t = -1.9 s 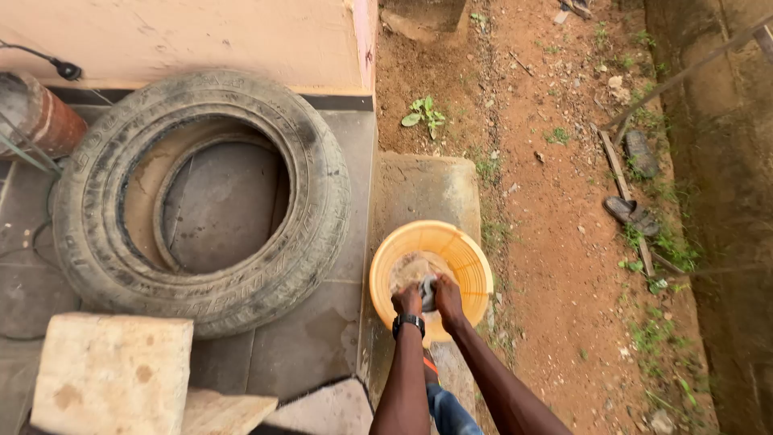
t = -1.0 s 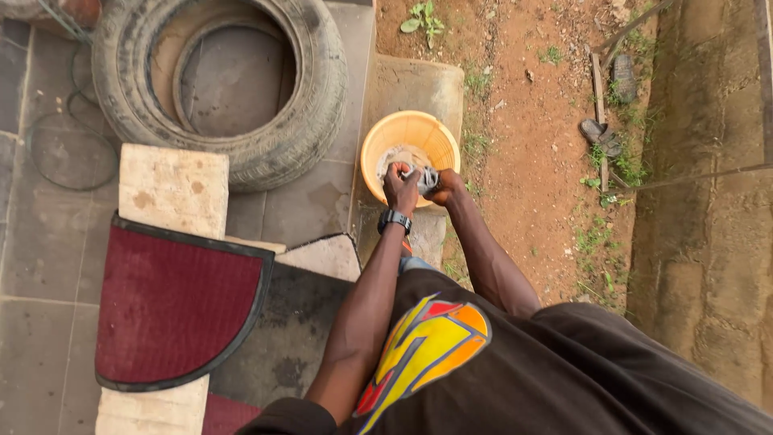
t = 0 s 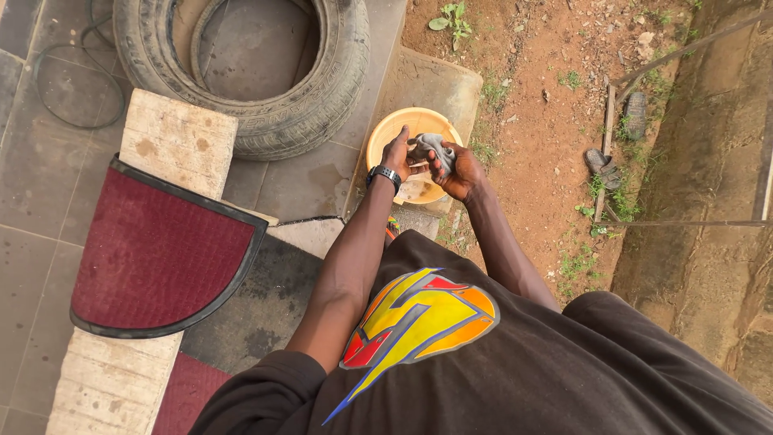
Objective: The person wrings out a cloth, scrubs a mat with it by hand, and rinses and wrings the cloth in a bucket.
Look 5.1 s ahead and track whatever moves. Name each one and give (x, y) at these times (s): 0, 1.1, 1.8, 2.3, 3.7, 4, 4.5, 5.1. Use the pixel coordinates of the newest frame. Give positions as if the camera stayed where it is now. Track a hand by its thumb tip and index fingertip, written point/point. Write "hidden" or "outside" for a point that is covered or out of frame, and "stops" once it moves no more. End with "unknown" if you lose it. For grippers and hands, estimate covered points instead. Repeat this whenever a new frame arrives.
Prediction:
grey cloth: (435, 151) (440, 136) (445, 122) (447, 114) (449, 106) (450, 109) (452, 108) (444, 108)
left hand: (405, 126)/(416, 142) (433, 127)/(426, 116) (449, 101)/(441, 112) (451, 107)/(439, 107) (452, 102)/(437, 111) (449, 96)/(436, 106) (450, 93)/(441, 110) (456, 103)/(445, 95)
right hand: (445, 142)/(432, 146) (448, 125)/(438, 133) (455, 108)/(440, 129) (456, 100)/(447, 124) (461, 94)/(451, 122) (459, 89)/(453, 117) (459, 92)/(452, 119) (453, 101)/(445, 123)

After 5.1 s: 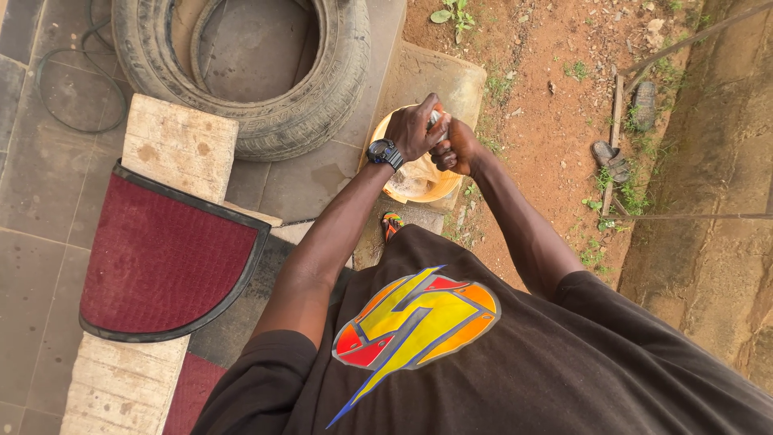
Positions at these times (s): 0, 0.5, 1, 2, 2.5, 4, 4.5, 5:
grey cloth: (436, 121) (435, 123) (435, 126) (431, 129) (427, 133) (399, 198) (330, 281) (258, 370)
left hand: (447, 117)/(436, 108) (429, 111)/(424, 117) (429, 109)/(424, 124) (430, 135)/(420, 111) (413, 118)/(406, 111) (375, 234)/(372, 226) (286, 316)/(285, 300) (234, 387)/(232, 364)
right hand: (444, 113)/(437, 136) (441, 111)/(437, 140) (439, 109)/(438, 129) (449, 123)/(447, 121) (447, 142)/(440, 128) (438, 153)/(425, 152) (367, 235)/(376, 217) (261, 364)/(264, 340)

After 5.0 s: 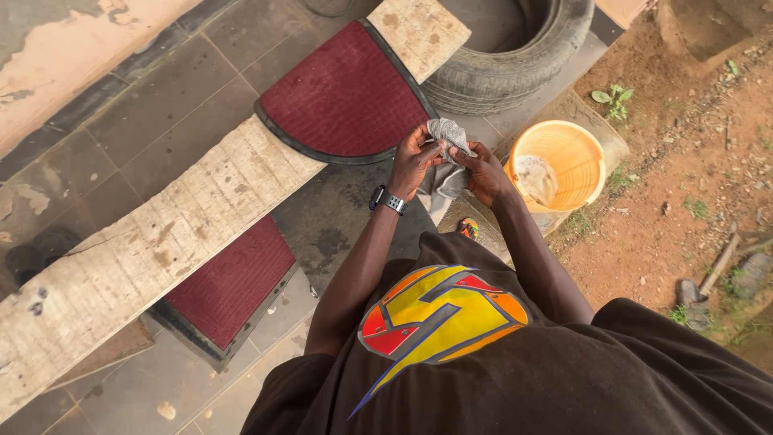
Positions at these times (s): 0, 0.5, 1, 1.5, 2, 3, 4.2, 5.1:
grey cloth: (447, 155) (429, 163) (433, 129) (412, 107) (418, 100) (412, 162) (395, 84) (389, 67)
red semicircular mat with black rim: (344, 100) (344, 100) (341, 104) (334, 114) (344, 109) (375, 79) (378, 75) (381, 76)
left hand: (442, 141)/(443, 131) (375, 162)/(374, 163) (359, 154)/(355, 164) (345, 158)/(342, 170) (348, 148)/(336, 161) (326, 136)/(297, 122) (367, 141)/(324, 102) (371, 142)/(324, 100)
right hand: (453, 151)/(454, 146) (449, 158)/(445, 140) (447, 107)/(438, 107) (403, 92)/(416, 91) (410, 93)/(425, 85) (412, 147)/(430, 151) (398, 83)/(392, 80) (395, 62)/(397, 51)

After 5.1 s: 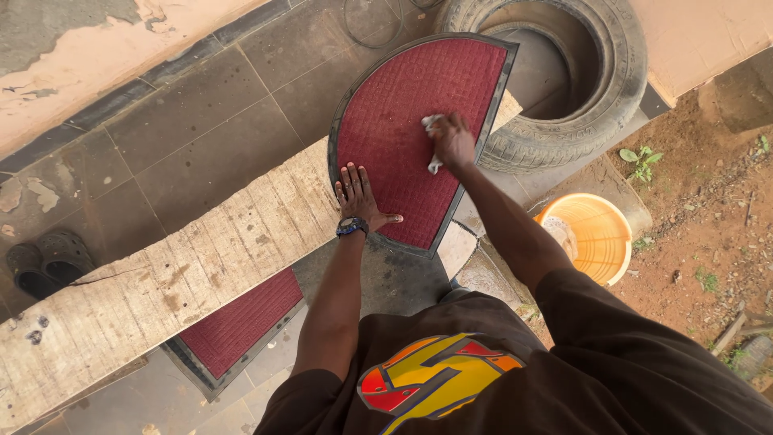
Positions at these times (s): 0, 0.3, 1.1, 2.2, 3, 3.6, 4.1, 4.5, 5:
grey cloth: (432, 137) (438, 128) (404, 146) (369, 156) (360, 168) (348, 127) (374, 183) (375, 120) (382, 170)
right hand: (440, 133)/(443, 122) (431, 123)/(444, 110) (392, 123)/(398, 114) (372, 161)/(365, 148) (369, 175)/(354, 163) (359, 129)/(344, 115) (378, 189)/(376, 171) (377, 118)/(380, 108) (380, 175)/(390, 157)

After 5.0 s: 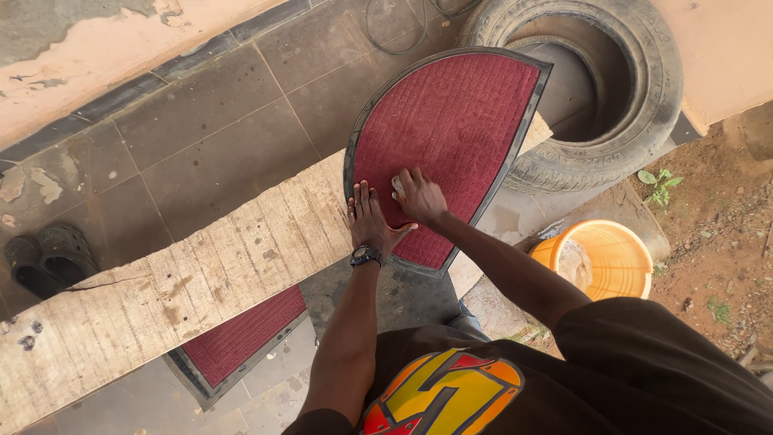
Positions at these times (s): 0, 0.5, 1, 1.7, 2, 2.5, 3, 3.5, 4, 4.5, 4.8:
grey cloth: (399, 186) (399, 160) (406, 163) (393, 156) (388, 138) (415, 203) (382, 177) (365, 139) (372, 135) (376, 151) (391, 126)
right hand: (396, 191)/(407, 174) (403, 149)/(408, 140) (407, 161)/(415, 148) (389, 134)/(399, 127) (385, 125)/(394, 114) (412, 199)/(419, 189) (373, 157)/(379, 148) (364, 136)/(365, 118) (376, 138)/(372, 121) (382, 147)/(369, 138) (400, 130)/(393, 114)

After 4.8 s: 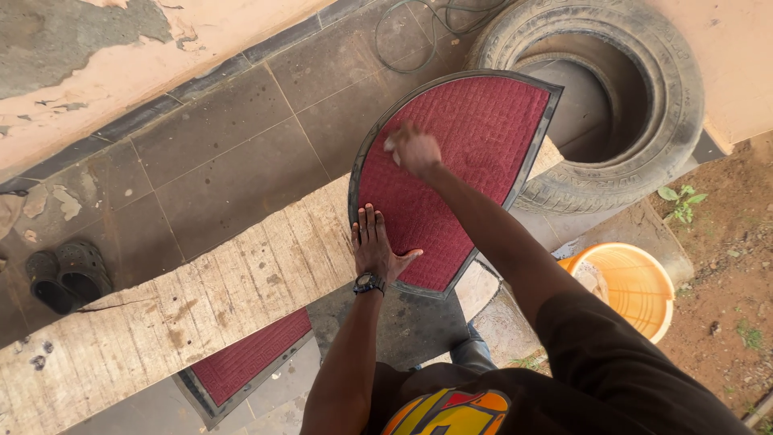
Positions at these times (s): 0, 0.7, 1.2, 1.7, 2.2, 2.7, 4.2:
grey cloth: (394, 146) (430, 215) (471, 225) (491, 220) (455, 239) (442, 247) (429, 171)
red semicircular mat with black rim: (449, 172) (441, 175) (440, 183) (441, 178) (435, 180) (437, 174) (441, 167)
left hand: (422, 249)/(375, 208) (418, 254)/(370, 205) (416, 263)/(374, 216) (410, 245)/(377, 216) (392, 216)/(358, 185) (391, 205)/(358, 178) (386, 199)/(363, 177)
right hand: (404, 150)/(396, 135) (427, 223)/(433, 201) (473, 227)/(486, 212) (492, 210)/(514, 208) (459, 228)/(478, 227) (440, 237)/(456, 231) (428, 165)/(431, 155)

